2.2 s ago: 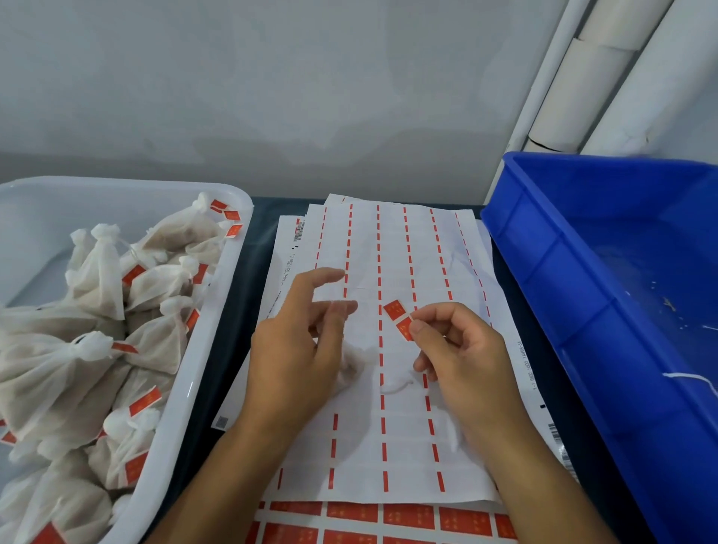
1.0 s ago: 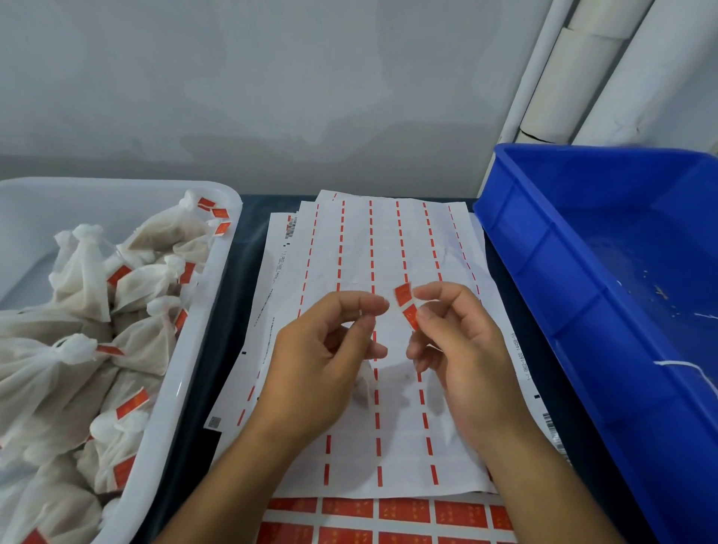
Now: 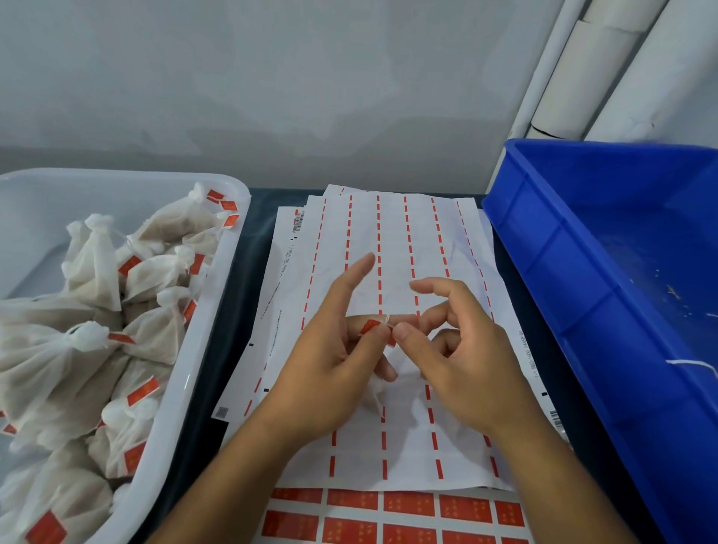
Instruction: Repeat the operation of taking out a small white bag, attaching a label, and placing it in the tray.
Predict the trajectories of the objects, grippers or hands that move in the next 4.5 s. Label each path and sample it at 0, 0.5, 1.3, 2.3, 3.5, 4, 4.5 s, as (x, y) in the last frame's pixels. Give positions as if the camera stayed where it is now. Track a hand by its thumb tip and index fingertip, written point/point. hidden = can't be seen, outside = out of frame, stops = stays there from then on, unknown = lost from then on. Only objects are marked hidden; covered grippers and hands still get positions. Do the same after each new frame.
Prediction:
small white drawstring bag: (372, 395) (377, 404) (373, 354) (360, 342) (115, 208) (111, 194) (133, 222)
red sticker label: (376, 329) (382, 332) (410, 310) hidden hidden (137, 188) hidden
left hand: (392, 324)/(377, 252) (406, 332)/(391, 256) (413, 325)/(406, 310) (397, 316)/(397, 316) (334, 304)/(313, 274) unknown
right hand: (399, 324)/(412, 289) (400, 323)/(397, 322) (425, 301)/(439, 288) (406, 316)/(397, 300) (120, 84)/(117, 96) (142, 174)/(129, 174) (261, 157)/(247, 147)

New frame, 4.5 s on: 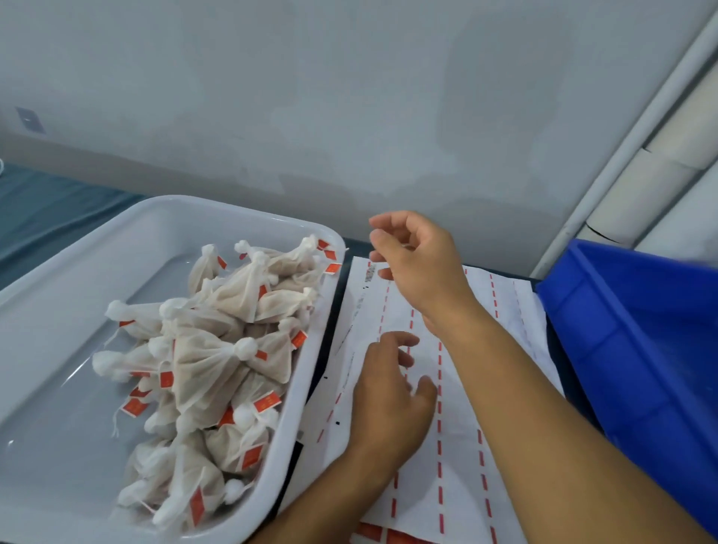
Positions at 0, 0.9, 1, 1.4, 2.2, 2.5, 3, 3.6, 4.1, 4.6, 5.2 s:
small white drawstring bag: hidden hidden hidden hidden (687, 330) (544, 295) (416, 364) (440, 387) (437, 383) (451, 370) (445, 358)
left hand: (443, 383)/(432, 345) (437, 388)/(420, 352) (438, 387)/(421, 351) (440, 387)/(423, 352) (443, 381)/(427, 350) (449, 356)/(437, 341) (416, 349)/(412, 337) (468, 388)/(451, 369) (459, 388)/(445, 364) (441, 354)/(468, 399) (447, 366)/(457, 373)
right hand: (385, 231)/(378, 223) (665, 356)/(665, 351) (649, 357)/(652, 370) (662, 394)/(642, 381) outside (576, 266)/(568, 277) (446, 354)/(439, 366) (482, 355)/(477, 379) (502, 342)/(480, 354) (500, 341)/(471, 353) (439, 365)/(420, 380)

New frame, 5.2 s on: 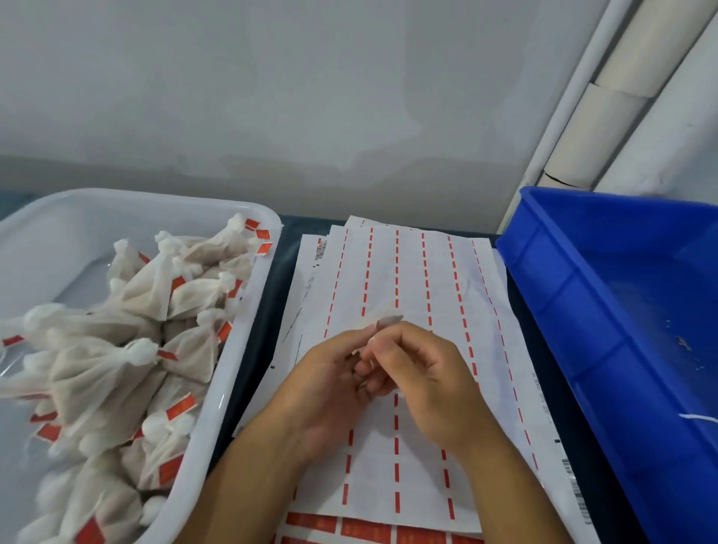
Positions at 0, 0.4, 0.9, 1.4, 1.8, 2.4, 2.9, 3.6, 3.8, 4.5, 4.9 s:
small white drawstring bag: (385, 328) (354, 329) (366, 321) (377, 350) (388, 380) (391, 397) (383, 399) (379, 356) (392, 343) (396, 342) (398, 350)
left hand: (389, 336)/(403, 342) (355, 332)/(382, 333) (353, 325)/(373, 357) (394, 365)/(410, 369) (392, 353)/(415, 384) (370, 334)/(397, 374) (369, 327)/(385, 370) (366, 321)/(393, 336) (388, 331)/(406, 340) (395, 337)/(397, 328) (383, 328)/(385, 331)
right hand: (376, 337)/(359, 356) (371, 341)/(359, 356) (397, 326)/(402, 311) (376, 355)/(367, 335) (388, 339)/(375, 318) (381, 354)/(377, 344) (379, 362)/(366, 358) (377, 350)/(370, 331) (393, 334)/(386, 324) (399, 328)/(386, 322) (396, 322)/(387, 324)

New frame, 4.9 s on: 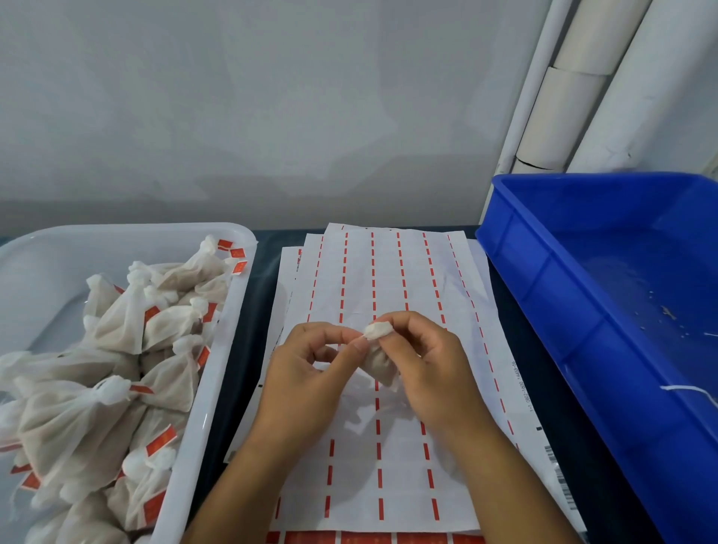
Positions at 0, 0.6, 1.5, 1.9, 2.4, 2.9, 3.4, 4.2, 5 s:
small white drawstring bag: (380, 354) (376, 372) (379, 368) (367, 351) (377, 357) (326, 365) hidden hidden hidden
empty label backing sheet: (388, 303) (388, 303) (388, 303) (388, 303) (388, 303) (388, 303) (393, 363) (381, 377) (313, 361)
sheet with remaining red labels: hidden hidden hidden hidden hidden hidden hidden (458, 387) (406, 353)
left hand: (362, 335)/(366, 338) (359, 339)/(367, 346) (369, 349)/(366, 343) (343, 341)/(352, 354) (314, 335)/(338, 339) (296, 321)/(325, 318) (291, 312)/(301, 317) (457, 505)/(404, 356) (306, 429)/(306, 395)
right hand: (376, 327)/(368, 330) (383, 344)/(359, 351) (376, 332)/(358, 342) (363, 337)/(355, 340) (349, 355)/(357, 328) (422, 316)/(423, 298) (489, 322)/(490, 301) (437, 292)/(433, 260) (482, 310)/(502, 287)

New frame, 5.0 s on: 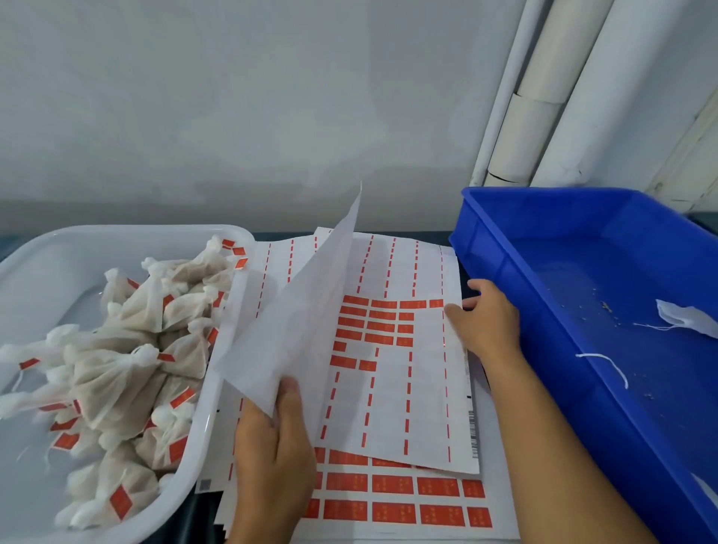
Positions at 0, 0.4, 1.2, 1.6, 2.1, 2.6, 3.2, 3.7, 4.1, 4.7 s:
small white drawstring bag: hidden hidden hidden hidden (319, 415) (313, 354) (311, 327) (332, 309) stops
empty label backing sheet: (309, 325) (311, 321) (342, 363) (402, 456) (402, 456) hidden hidden hidden hidden hidden
sheet with remaining red labels: (384, 337) (395, 309) (396, 144) (346, 293) (355, 323) (367, 335) stops
red sticker label: (343, 361) (358, 350) (337, 193) (325, 329) (343, 350) (363, 372) (363, 372) hidden hidden hidden
left hand: (301, 385)/(299, 366) (340, 388)/(322, 368) (430, 446)/(418, 364) (395, 438)/(414, 393) (354, 363)/(359, 330) (303, 317)/(293, 285) (320, 338)/(317, 343) (316, 353)/(296, 314) stops
right hand: (449, 302)/(467, 283) (462, 237)/(453, 229) (563, 123)/(550, 102) (430, 276)/(417, 279) (405, 287)/(419, 261) (383, 327)/(393, 300) (355, 354)/(358, 340) (352, 365)/(356, 347) stops

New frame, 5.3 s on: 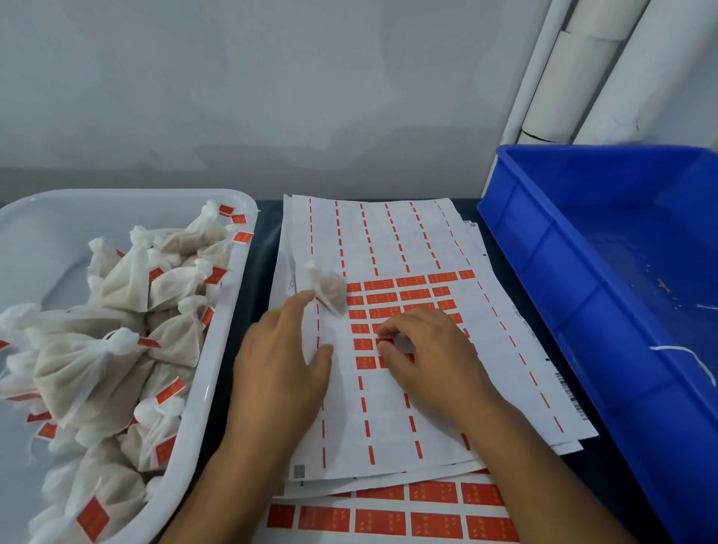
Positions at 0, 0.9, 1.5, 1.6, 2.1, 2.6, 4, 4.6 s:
sheet with remaining red labels: (390, 311) (392, 309) (394, 308) (394, 308) (393, 311) (389, 316) (388, 311) (387, 344)
red sticker label: hidden hidden hidden hidden hidden (378, 349) (394, 334) (415, 277)
left hand: (333, 340)/(307, 287) (322, 330)/(315, 294) (324, 343)/(328, 339) (326, 332)/(332, 334) (352, 351)/(342, 336) (366, 343)/(354, 326) (366, 358)/(294, 276) (367, 388)/(325, 308)
right hand: (375, 341)/(380, 325) (373, 343)/(376, 326) (369, 342)/(378, 324) (363, 348)/(374, 325) (363, 350)/(373, 335) (360, 352)/(364, 346) (403, 305)/(401, 319) (435, 280)/(421, 287)

